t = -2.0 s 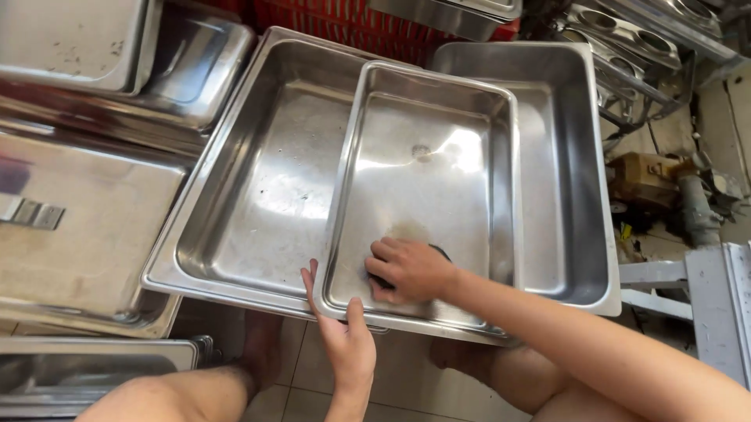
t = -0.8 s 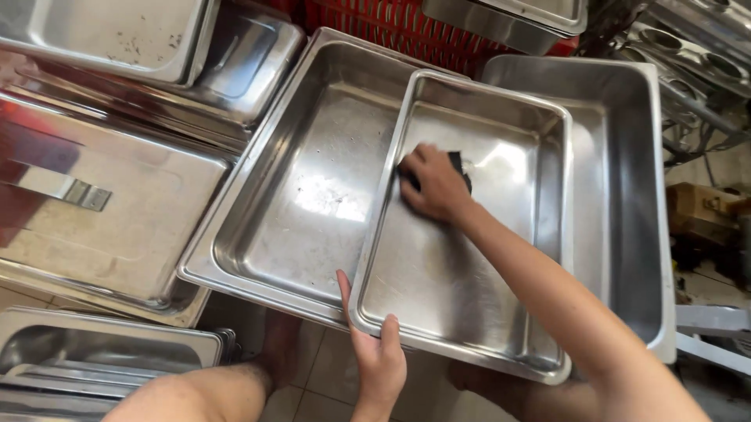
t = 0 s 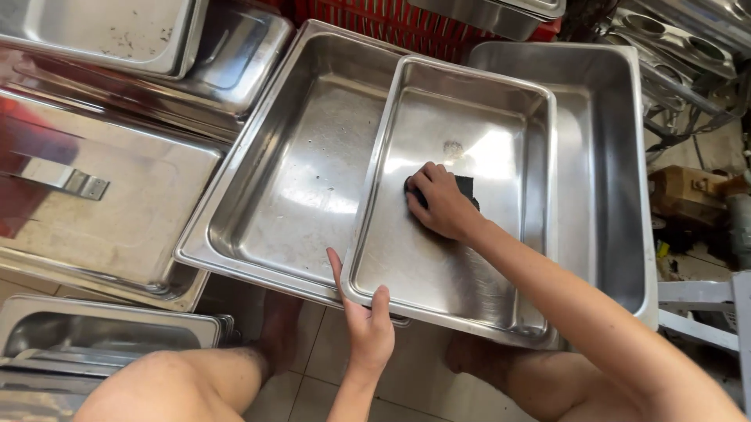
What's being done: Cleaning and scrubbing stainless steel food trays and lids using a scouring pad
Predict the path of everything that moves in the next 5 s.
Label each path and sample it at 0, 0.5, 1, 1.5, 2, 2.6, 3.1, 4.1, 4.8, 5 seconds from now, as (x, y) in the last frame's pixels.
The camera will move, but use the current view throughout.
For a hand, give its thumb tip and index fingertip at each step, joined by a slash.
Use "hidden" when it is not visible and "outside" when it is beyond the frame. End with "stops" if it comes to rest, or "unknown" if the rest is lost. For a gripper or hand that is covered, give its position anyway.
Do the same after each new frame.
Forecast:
shallow stainless steel tray: (455, 195) (459, 179) (459, 183) (457, 187) (460, 186) (449, 170) (453, 176) (460, 191) (455, 186) (457, 181)
black scouring pad: (446, 195) (399, 250) (450, 212) (521, 117) (412, 95) (370, 226) (356, 211) (358, 246) (365, 214) (354, 245)
left hand: (384, 293)/(336, 250) (384, 288)/(333, 248) (381, 291)/(332, 251) (382, 298)/(340, 254) (382, 296)/(345, 241) (379, 287)/(345, 234) (380, 287)/(343, 241) stops
right hand: (410, 206)/(408, 195) (383, 269)/(377, 262) (419, 234)/(422, 226) (503, 129)/(507, 120) (412, 93)/(418, 75) (385, 239)/(378, 227) (349, 206)/(356, 200) (349, 222)/(354, 214) (347, 203)/(354, 189) (344, 241)/(350, 222)

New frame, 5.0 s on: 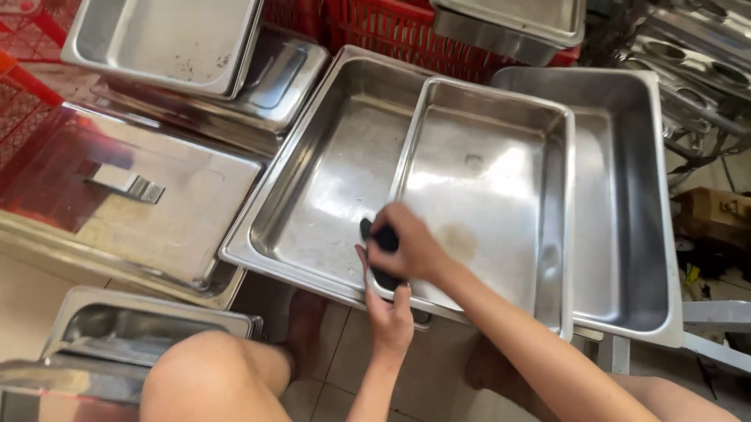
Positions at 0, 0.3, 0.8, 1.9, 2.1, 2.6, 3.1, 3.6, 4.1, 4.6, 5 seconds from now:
shallow stainless steel tray: (479, 197) (486, 205) (477, 206) (473, 204) (469, 204) (469, 200) (472, 198) (472, 208) stops
black scouring pad: (383, 252) (393, 277) (516, 317) (529, 151) (482, 156) (471, 160) (486, 152) (452, 177) (450, 220) (440, 236) (423, 270)
left hand: (402, 293)/(367, 251) (385, 307)/(366, 253) (394, 297)/(359, 255) (403, 295)/(358, 242) (401, 297)/(353, 242) (398, 294)/(351, 240) (399, 301)/(347, 247) (394, 305)/(353, 250) (397, 303)/(353, 250) (397, 300)/(350, 247) (397, 297)/(350, 245)
right hand: (373, 248)/(379, 231) (387, 291)/(390, 270) (500, 320)/(504, 308) (513, 159)/(530, 127) (475, 166)/(470, 143) (445, 177)/(447, 154) (461, 148)/(469, 149) (424, 193)/(435, 191) (452, 235)/(440, 215) (457, 250)/(436, 217) (426, 274)/(410, 240)

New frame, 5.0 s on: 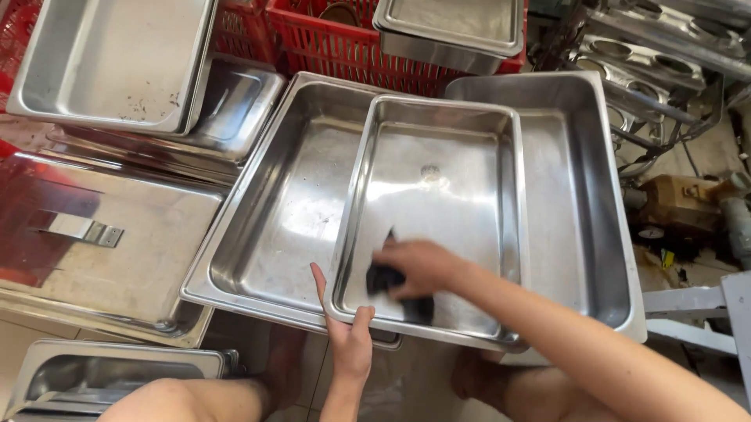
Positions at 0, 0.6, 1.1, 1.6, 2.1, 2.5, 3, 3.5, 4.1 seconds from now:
black scouring pad: (397, 284) (403, 222) (392, 246) (405, 238) (394, 238) (393, 229) (423, 193) (413, 220) (396, 226)
right hand: (400, 288)/(380, 254) (413, 249)/(395, 227) (399, 270)/(398, 260) (410, 260)/(412, 249) (386, 269)/(365, 245) (381, 275)/(362, 242) (412, 219)/(401, 192) (400, 253)/(393, 233) (386, 253)/(370, 226)

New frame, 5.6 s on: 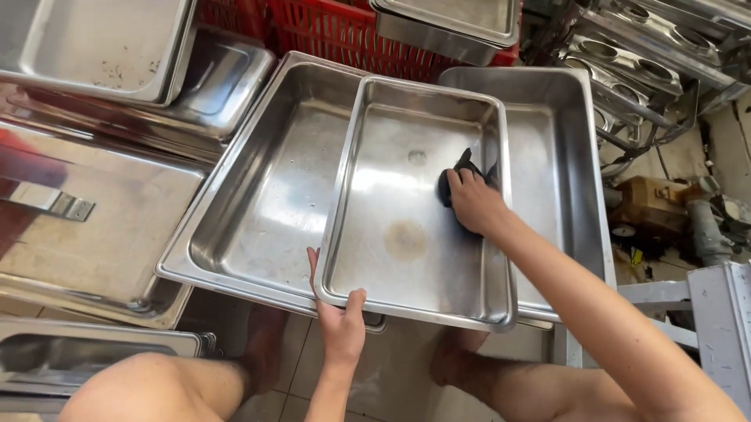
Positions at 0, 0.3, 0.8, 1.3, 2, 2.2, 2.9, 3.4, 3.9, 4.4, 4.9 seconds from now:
shallow stainless steel tray: (420, 197) (419, 202) (415, 195) (420, 202) (418, 197) (421, 194) (422, 190) (421, 181) (423, 191) stops
black scouring pad: (460, 185) (460, 161) (394, 154) (406, 226) (412, 175) (415, 156) (413, 142) (468, 118) (382, 187) (392, 196) (369, 198)
left hand: (359, 300)/(315, 252) (357, 298)/(322, 245) (356, 298)/(324, 242) (357, 303)/(319, 246) (361, 301)/(322, 245) (361, 302)/(319, 243) (363, 308)/(324, 254) (360, 302)/(319, 254) (359, 299)/(345, 268) (358, 299)/(345, 266) (359, 294)/(346, 259)
right hand: (460, 199)/(457, 171) (454, 159)/(464, 148) (397, 175)/(391, 148) (395, 231)/(398, 207) (401, 168)/(411, 152) (405, 145)/(419, 133) (403, 138)/(412, 118) (467, 118)/(472, 110) (377, 190)/(379, 175) (383, 186)/(387, 169) (362, 203)/(362, 186)

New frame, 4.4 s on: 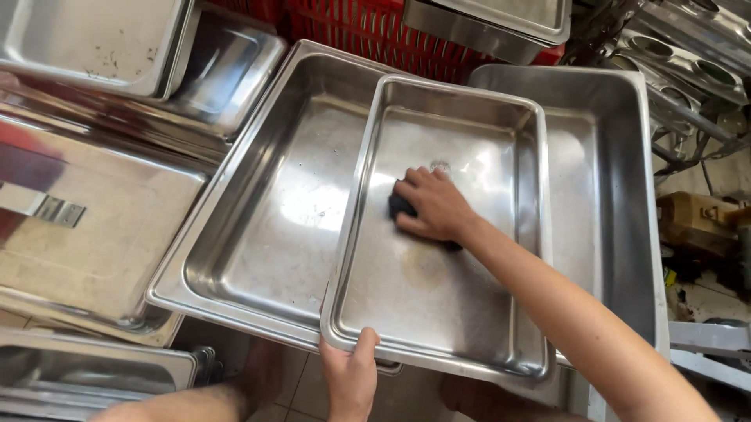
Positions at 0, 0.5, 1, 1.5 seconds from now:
black scouring pad: (411, 211) (386, 215) (432, 183) (449, 166)
left hand: (368, 336)/(356, 295) (370, 333)/(357, 289) (374, 341)/(333, 272) (377, 335)/(336, 269)
right hand: (401, 200)/(406, 181) (378, 221)/(378, 201) (425, 186)/(429, 164) (434, 164)/(445, 147)

